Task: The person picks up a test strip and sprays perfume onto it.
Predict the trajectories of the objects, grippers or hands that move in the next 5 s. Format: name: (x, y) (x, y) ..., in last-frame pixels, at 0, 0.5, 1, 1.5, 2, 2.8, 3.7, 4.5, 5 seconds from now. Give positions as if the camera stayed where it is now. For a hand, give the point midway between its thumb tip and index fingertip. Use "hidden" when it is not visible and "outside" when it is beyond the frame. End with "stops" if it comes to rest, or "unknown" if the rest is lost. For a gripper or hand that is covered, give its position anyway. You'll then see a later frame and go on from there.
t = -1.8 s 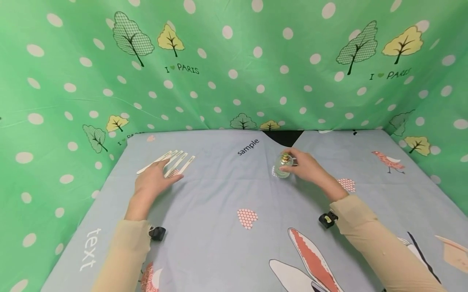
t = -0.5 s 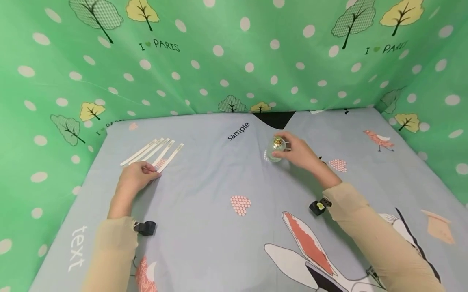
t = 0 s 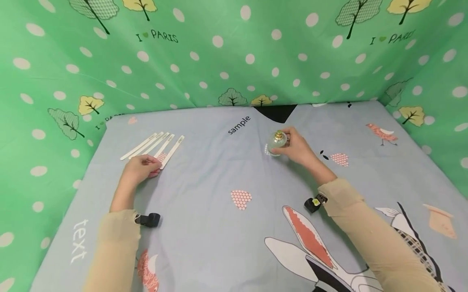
glass perfume bottle with gold nozzle: (278, 144) (277, 142) (275, 135) (273, 128) (269, 128) (266, 130) (271, 128) (275, 128) (276, 127)
white paper test strip: (172, 152) (169, 141) (174, 130) (186, 122) (202, 123) (213, 124) (213, 125) (204, 124) (202, 124)
left hand: (155, 166) (153, 159) (157, 150) (167, 143) (181, 142) (190, 140) (190, 140) (183, 139) (182, 137)
right hand: (275, 140) (275, 140) (273, 132) (270, 122) (264, 121) (257, 125) (261, 122) (265, 122) (267, 122)

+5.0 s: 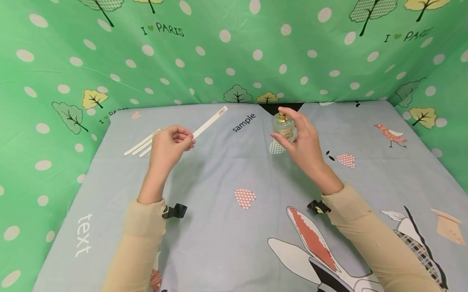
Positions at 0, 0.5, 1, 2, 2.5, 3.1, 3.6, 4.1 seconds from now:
white paper test strip: (208, 123) (216, 122) (222, 135) (235, 151) stops
left hand: (187, 135) (194, 131) (202, 143) (217, 159) (206, 159) (186, 152) (166, 146) (152, 148)

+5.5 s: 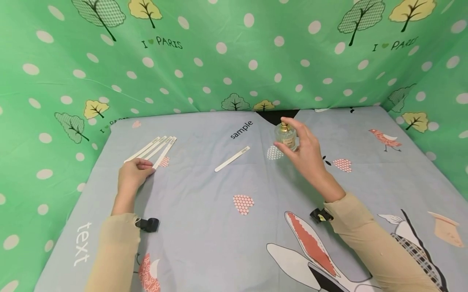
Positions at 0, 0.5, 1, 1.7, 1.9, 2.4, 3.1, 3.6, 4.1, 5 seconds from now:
glass perfume bottle with gold nozzle: (286, 138) (286, 138) (286, 138) (285, 139) (284, 139) (281, 141) (277, 142) (274, 144) (276, 142) (280, 142)
white paper test strip: (165, 152) (168, 150) (176, 146) (190, 142) (195, 141) (209, 143) (226, 143) (231, 145) (230, 146) (224, 145)
left hand: (147, 169) (151, 165) (159, 161) (174, 156) (178, 156) (191, 157) (206, 158) (210, 159) (210, 160) (204, 157)
right hand: (277, 131) (277, 131) (278, 132) (276, 133) (275, 133) (272, 136) (268, 136) (264, 138) (267, 135) (270, 137)

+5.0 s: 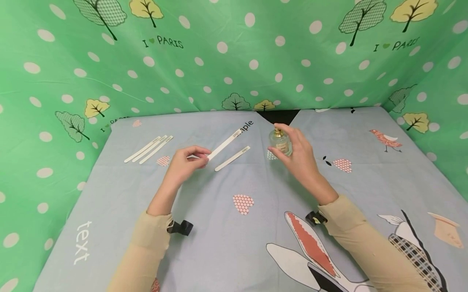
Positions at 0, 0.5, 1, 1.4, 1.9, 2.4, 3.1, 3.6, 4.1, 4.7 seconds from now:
white paper test strip: (224, 144) (224, 146) (223, 149) (224, 153) (224, 156) stops
left hand: (205, 156) (204, 157) (204, 158) (205, 160) (206, 163) (201, 162) (187, 158) (172, 156) (152, 157) (137, 163)

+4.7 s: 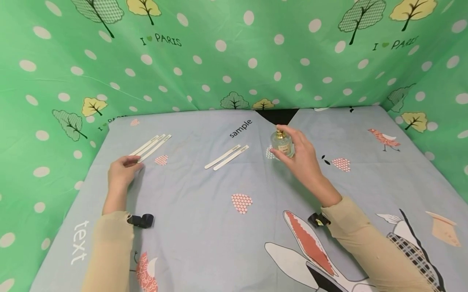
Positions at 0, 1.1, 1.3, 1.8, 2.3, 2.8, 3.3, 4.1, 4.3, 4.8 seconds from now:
glass perfume bottle with gold nozzle: (282, 144) (291, 148) (292, 147) (294, 148) (293, 148) (289, 148) (286, 145) (284, 143) stops
white paper test strip: (154, 149) (159, 153) (157, 152) (163, 147) (179, 142) (188, 140) (192, 137) (209, 138) (213, 139) (224, 141)
left hand: (135, 162) (137, 166) (136, 167) (145, 163) (159, 158) (167, 155) (172, 152) (188, 154) (192, 155) (201, 158)
right hand: (273, 138) (283, 143) (284, 143) (286, 142) (285, 143) (280, 143) (279, 139) (276, 137) stops

